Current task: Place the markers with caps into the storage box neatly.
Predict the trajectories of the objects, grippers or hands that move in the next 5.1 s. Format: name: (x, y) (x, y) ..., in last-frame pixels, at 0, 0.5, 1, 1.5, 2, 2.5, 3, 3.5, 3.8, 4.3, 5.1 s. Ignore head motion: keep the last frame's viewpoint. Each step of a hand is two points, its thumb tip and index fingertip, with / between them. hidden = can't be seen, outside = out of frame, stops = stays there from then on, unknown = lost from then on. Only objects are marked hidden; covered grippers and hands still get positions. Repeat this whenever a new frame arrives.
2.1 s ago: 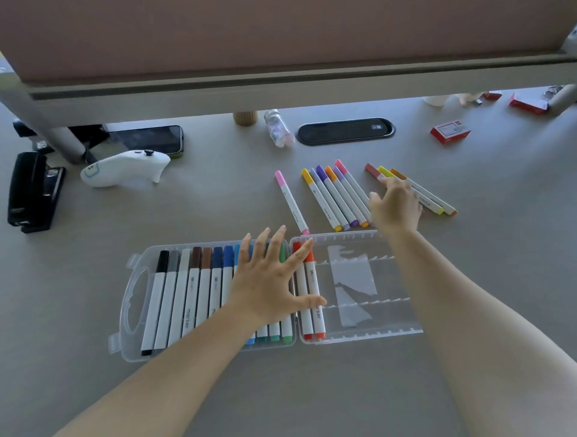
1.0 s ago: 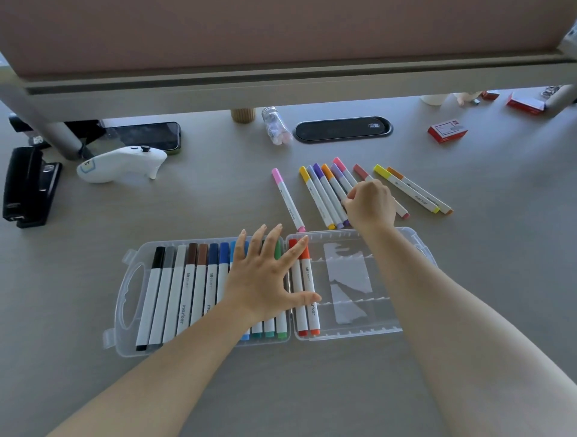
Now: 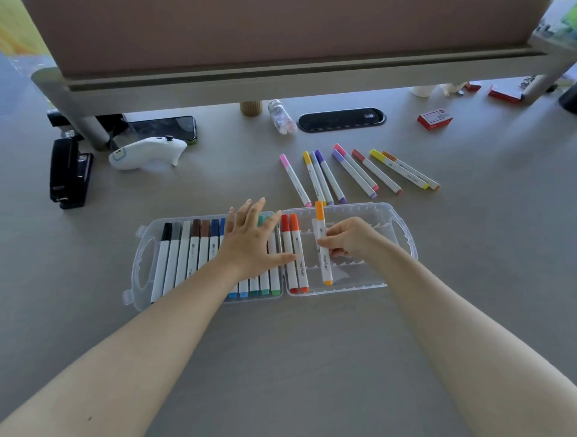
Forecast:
orange-capped marker: (324, 243) (320, 250) (299, 254) stops
ochre-capped marker: (411, 170) (411, 170) (411, 170) (411, 170) (389, 160) (377, 176) (317, 249) (290, 254) stops
golden-yellow-capped marker: (315, 178) (315, 178) (315, 178) (315, 178) (315, 178) (315, 178) (315, 178) (315, 178) (315, 178) (315, 178) (322, 193)
left hand: (295, 250)/(282, 204) (302, 250)/(287, 208) (323, 260)/(314, 207) (355, 260)/(346, 202) (357, 261)/(346, 203) (341, 261)/(329, 200) (296, 263)/(277, 210) (313, 252)/(303, 204) (317, 260)/(308, 206) (297, 264)/(286, 207) (296, 262)/(280, 207)
right hand: (314, 240)/(316, 245) (312, 240)/(323, 254) (351, 201)/(353, 207) (387, 166)/(409, 149) (381, 165)/(392, 157) (369, 173)/(371, 166) (312, 236)/(316, 234) (330, 209)/(337, 206) (344, 186)/(348, 178) (310, 183)/(321, 178) (316, 203)/(316, 196)

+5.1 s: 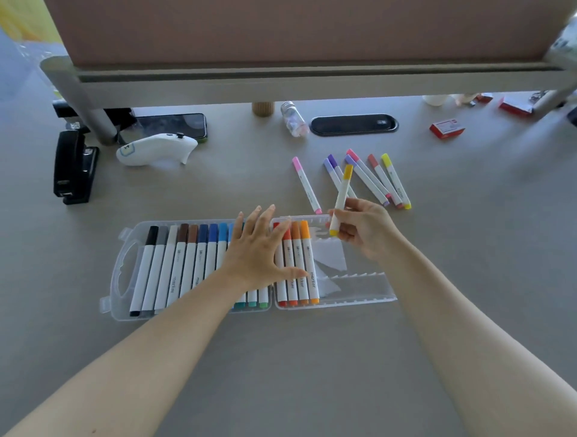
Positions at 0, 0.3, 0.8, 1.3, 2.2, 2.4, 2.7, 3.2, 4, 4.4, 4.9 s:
golden-yellow-capped marker: (341, 200) (325, 245) (322, 264) (333, 257) stops
lemon-yellow-capped marker: (396, 181) (396, 181) (396, 181) (396, 181) (391, 173) (370, 205) (337, 250) (327, 256) stops
dusty-rose-capped marker: (386, 181) (386, 181) (386, 181) (386, 181) (386, 181) (386, 181) (386, 181) (386, 181) (366, 172) (366, 180) (344, 231)
left hand: (308, 269)/(292, 212) (301, 266)/(280, 213) (306, 265)/(292, 216) (341, 271)/(332, 212) (348, 270)/(337, 212) (333, 268)/(323, 210) (312, 270)/(292, 208) (310, 266)/(298, 214) (333, 273)/(323, 211) (337, 275)/(323, 210) (332, 268)/(309, 206)
right hand: (331, 209)/(331, 203) (319, 246)/(322, 253) (320, 253)/(325, 255) (381, 180)/(394, 166) (382, 170)/(396, 160) (359, 206)/(359, 194) (325, 240)/(325, 235) (328, 232)/(332, 229) (364, 185)/(362, 184) (365, 185)/(371, 179) (339, 226)/(337, 216)

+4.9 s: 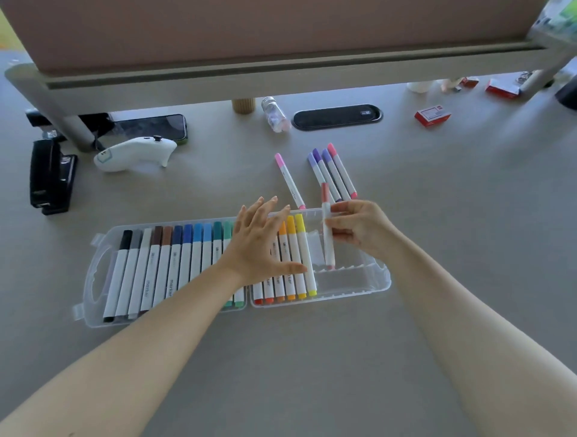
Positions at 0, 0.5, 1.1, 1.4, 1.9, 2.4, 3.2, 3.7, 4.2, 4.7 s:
dusty-rose-capped marker: (328, 226) (313, 259) (248, 274) stops
coral-pink-capped marker: (343, 171) (343, 171) (343, 171) (338, 165) (339, 168) (318, 217) (267, 262) stops
light-pink-capped marker: (289, 181) (289, 181) (289, 181) (289, 181) (289, 181) (289, 181) (289, 181) (289, 181) (283, 159) (282, 249)
left hand: (312, 265)/(291, 203) (303, 269)/(283, 209) (305, 274)/(289, 209) (299, 270)/(288, 209) (303, 272)/(288, 209) (297, 271)/(284, 212) (299, 267)/(288, 209) (283, 276)/(272, 216) (285, 275)/(273, 217) (270, 279)/(245, 210)
right hand: (323, 221)/(321, 212) (314, 236)/(321, 230) (349, 180)/(350, 172) (347, 175)/(338, 172) (349, 183)/(346, 171) (310, 209)/(305, 214) (323, 198)/(320, 197) (278, 190)/(298, 187) (287, 172)/(284, 175) (277, 254)/(279, 249)

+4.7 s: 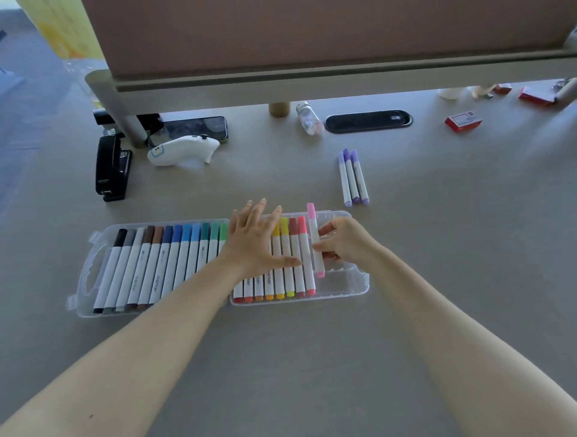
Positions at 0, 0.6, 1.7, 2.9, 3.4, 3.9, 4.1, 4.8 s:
pale-lavender-capped marker: (344, 179) (344, 179) (345, 155) (320, 243) stops
light-purple-capped marker: (360, 177) (360, 177) (360, 177) (360, 177) (360, 177) (354, 170) (358, 174) (328, 235)
left hand: (308, 265)/(282, 204) (322, 253)/(315, 202) (322, 259)/(313, 209) (328, 249)/(318, 201) (330, 254)/(318, 203) (329, 255)/(318, 204) (331, 255)/(319, 204) (306, 249)/(286, 203)
right hand: (310, 245)/(313, 240) (346, 195)/(350, 185) (346, 171)/(348, 181) (358, 191)/(360, 190) (348, 176)/(359, 181) (343, 168)/(355, 182) (351, 172)/(359, 188) (321, 229)/(330, 240)

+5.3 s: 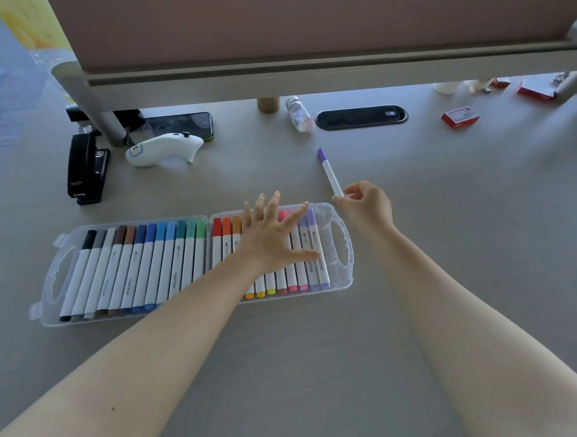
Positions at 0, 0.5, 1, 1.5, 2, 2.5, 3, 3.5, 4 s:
clear plastic marker case: (207, 261) (207, 261) (207, 261) (207, 261) (207, 261) (207, 261) (207, 261) (196, 256) (137, 241)
dark-purple-capped marker: (331, 177) (329, 172) (342, 191) (325, 241) (324, 242) (325, 247) (322, 247) (322, 247) hidden
left hand: (318, 250)/(306, 198) (325, 260)/(313, 202) (327, 254)/(302, 196) (298, 253)/(277, 206) (324, 251)/(309, 204) (333, 262)/(320, 208) (324, 299)/(299, 226) (309, 271)/(267, 226) (137, 289)/(118, 287)
right hand: (334, 194)/(341, 189) (326, 176)/(337, 175) (338, 197)/(337, 198) (323, 241)/(331, 248) (353, 230)/(355, 234) (354, 227)/(350, 230) (321, 242)/(336, 226) (322, 186)/(300, 176) (146, 231)/(167, 169)

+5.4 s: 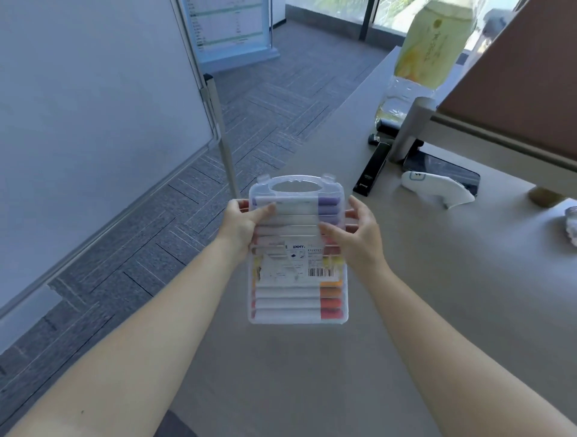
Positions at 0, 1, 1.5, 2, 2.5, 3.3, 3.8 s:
clear plastic marker case: (298, 252) (295, 245) (278, 235) (156, 218) outside outside outside
left hand: (276, 205)/(260, 204) (268, 210)/(257, 172) (236, 209)/(215, 171) (30, 303)/outside outside outside outside
right hand: (317, 222)/(345, 197) (321, 200)/(327, 172) (303, 203)/(343, 156) (200, 274)/(227, 243) outside outside outside/(6, 296)

